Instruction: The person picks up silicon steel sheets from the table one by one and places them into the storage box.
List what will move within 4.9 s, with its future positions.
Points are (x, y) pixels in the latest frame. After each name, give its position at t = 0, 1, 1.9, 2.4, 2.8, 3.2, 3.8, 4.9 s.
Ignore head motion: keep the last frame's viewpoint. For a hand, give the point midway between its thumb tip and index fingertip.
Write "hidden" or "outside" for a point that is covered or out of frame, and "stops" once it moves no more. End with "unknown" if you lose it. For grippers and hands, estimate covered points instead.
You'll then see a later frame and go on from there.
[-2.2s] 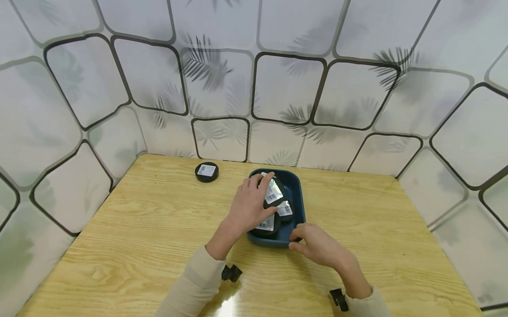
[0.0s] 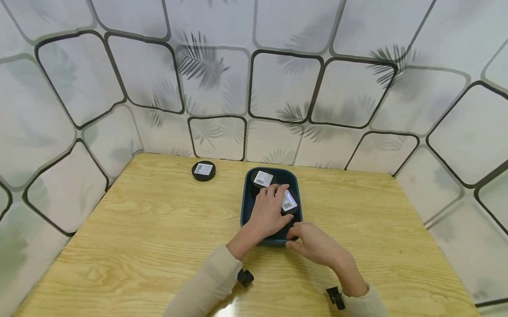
left hand: (289, 199) (287, 200) (285, 206) (284, 205) (283, 205) (279, 204) (263, 194) (232, 179)

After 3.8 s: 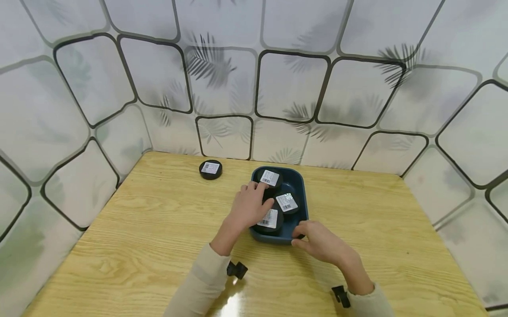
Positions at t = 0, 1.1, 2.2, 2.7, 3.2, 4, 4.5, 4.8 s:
black round disc with white label: (210, 169) (210, 169) (212, 165) (212, 168) (210, 170) (211, 180) (214, 185) (215, 187)
left hand: (269, 193) (238, 177) (223, 164) (215, 167) (209, 170) (210, 181) (212, 186) (213, 189)

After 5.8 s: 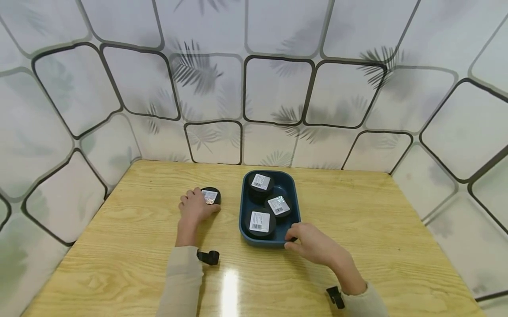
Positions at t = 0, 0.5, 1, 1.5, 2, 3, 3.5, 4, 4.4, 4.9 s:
black round disc with white label: (209, 197) (212, 188) (214, 183) (223, 182) (228, 181) (238, 183) (244, 185) (249, 186) (255, 188) (262, 191)
left hand: (209, 197) (212, 187) (214, 181) (222, 181) (228, 180) (238, 182) (245, 184) (249, 185) (255, 186) (263, 189)

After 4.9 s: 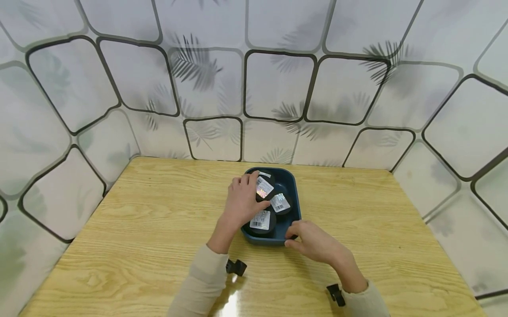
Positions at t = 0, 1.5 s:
black round disc with white label: (263, 188) (280, 196)
left hand: (264, 187) (281, 197)

